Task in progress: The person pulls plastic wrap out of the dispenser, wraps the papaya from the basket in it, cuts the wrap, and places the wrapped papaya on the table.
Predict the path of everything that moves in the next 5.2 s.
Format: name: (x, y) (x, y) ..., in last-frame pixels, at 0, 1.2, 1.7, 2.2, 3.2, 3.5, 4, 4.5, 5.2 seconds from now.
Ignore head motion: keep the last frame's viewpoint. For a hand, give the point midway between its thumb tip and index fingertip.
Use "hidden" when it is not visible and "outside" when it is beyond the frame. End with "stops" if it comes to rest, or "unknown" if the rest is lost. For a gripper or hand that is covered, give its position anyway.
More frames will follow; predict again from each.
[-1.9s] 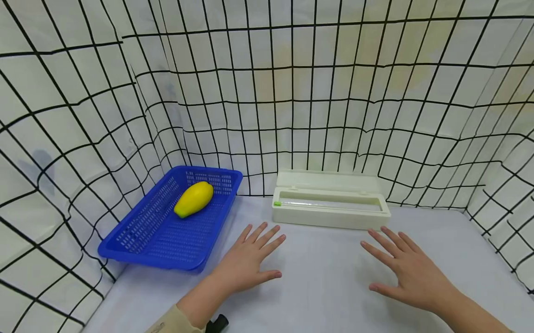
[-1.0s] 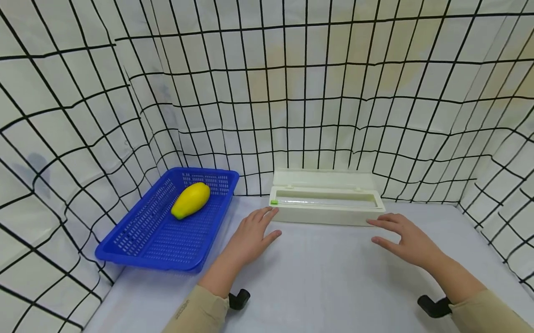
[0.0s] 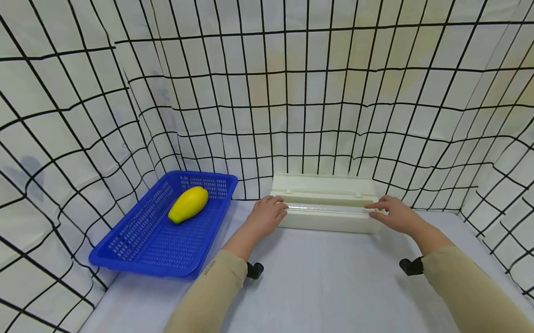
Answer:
clear plastic wrap: (326, 209) (328, 207) (330, 203) (330, 201) (331, 195) (331, 193) (333, 190) (334, 186) (336, 181)
left hand: (277, 208) (279, 203) (279, 198) (278, 194) (276, 183) (276, 180) (277, 172) (277, 165) (279, 154)
right hand: (355, 212) (358, 209) (361, 204) (362, 198) (368, 185) (369, 183) (374, 176) (379, 168) (384, 157)

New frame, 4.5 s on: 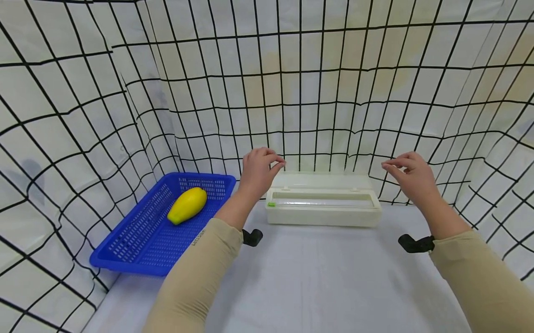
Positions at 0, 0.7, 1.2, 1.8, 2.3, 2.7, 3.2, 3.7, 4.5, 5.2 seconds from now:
clear plastic wrap: (330, 183) (331, 178) (332, 174) (334, 172) (337, 179) (340, 196) (337, 235) (331, 261) stops
left hand: (274, 164) (275, 153) (274, 147) (275, 145) (276, 160) (274, 190) (271, 250) (272, 296) stops
right hand: (373, 165) (378, 154) (382, 148) (388, 145) (399, 161) (406, 198) (403, 260) (388, 301) (373, 308) (371, 297)

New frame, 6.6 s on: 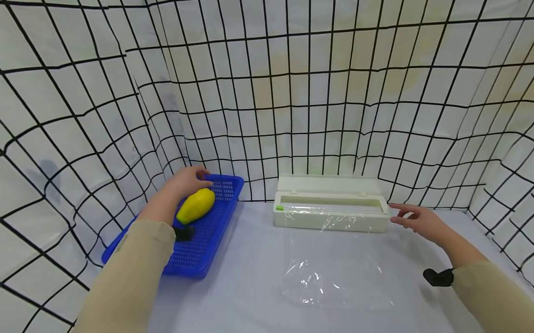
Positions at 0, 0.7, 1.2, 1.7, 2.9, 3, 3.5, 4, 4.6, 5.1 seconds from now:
yellow papaya: (197, 205) (199, 204) (201, 205) (201, 207) (223, 179) (232, 180) (294, 207) (333, 230) (336, 243) (337, 243)
left hand: (202, 179) (193, 196) (191, 198) (195, 200) (213, 174) (223, 175) (284, 205) (321, 231) (326, 242) (325, 241)

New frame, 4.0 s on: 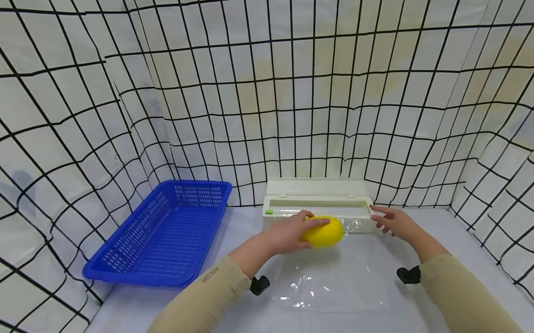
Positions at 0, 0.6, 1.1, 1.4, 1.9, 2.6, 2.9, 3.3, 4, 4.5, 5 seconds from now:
yellow papaya: (320, 232) (324, 245) (325, 245) (325, 245) (322, 245) (322, 245) (322, 245) (322, 245) (324, 257) stops
clear plastic wrap: (325, 265) (325, 265) (325, 265) (325, 265) (325, 265) (325, 265) (327, 266) (327, 266) (328, 265) (328, 255) (327, 249)
left hand: (309, 234) (315, 245) (314, 243) (313, 241) (299, 254) (266, 296) (264, 292) (264, 292) (264, 285) (266, 267) (265, 254)
right hand: (359, 212) (358, 213) (359, 211) (365, 212) (363, 239) (372, 298) (373, 307) (374, 307) (380, 294) (380, 282) (374, 264)

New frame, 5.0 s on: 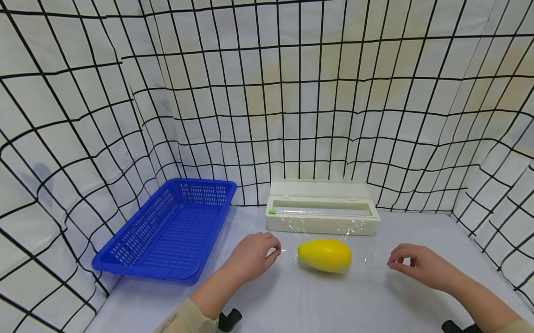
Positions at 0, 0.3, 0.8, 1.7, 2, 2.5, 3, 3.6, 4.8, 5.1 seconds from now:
yellow papaya: (325, 255) (325, 253) (325, 250) (325, 246) (325, 246) (325, 246) (325, 246) (325, 246) stops
clear plastic wrap: (330, 250) (329, 246) (328, 243) stops
left hand: (269, 252) (269, 248) (270, 241) (274, 243) (273, 242) (269, 227) (299, 240) (309, 245) (308, 243) (310, 240)
right hand: (376, 265) (373, 254) (368, 241) (362, 246) (359, 249) (361, 243) (353, 234) (323, 246) (321, 241) (323, 239)

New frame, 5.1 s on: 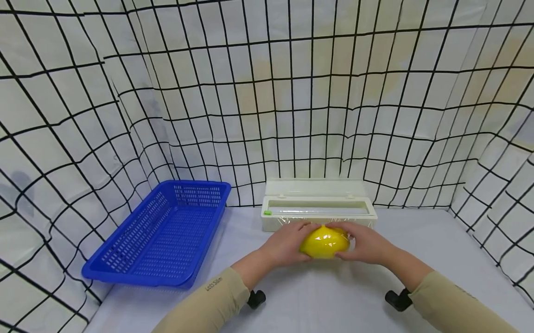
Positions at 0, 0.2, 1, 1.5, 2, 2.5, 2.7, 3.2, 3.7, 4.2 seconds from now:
yellow papaya: (324, 242) (325, 240) (322, 230) (321, 227) (323, 222) (322, 217) (322, 213) (323, 200) (324, 185) (326, 175)
clear plastic wrap: (324, 239) (325, 236) (322, 228) (321, 225) (323, 221) (322, 218) (322, 214) (322, 204) (322, 194) (323, 188)
left hand: (306, 241) (307, 239) (306, 228) (301, 222) (303, 223) (300, 218) (298, 214) (297, 199) (297, 184) (298, 173)
right hand: (319, 240) (320, 236) (314, 235) (313, 229) (315, 223) (318, 218) (318, 213) (319, 198) (320, 184) (323, 173)

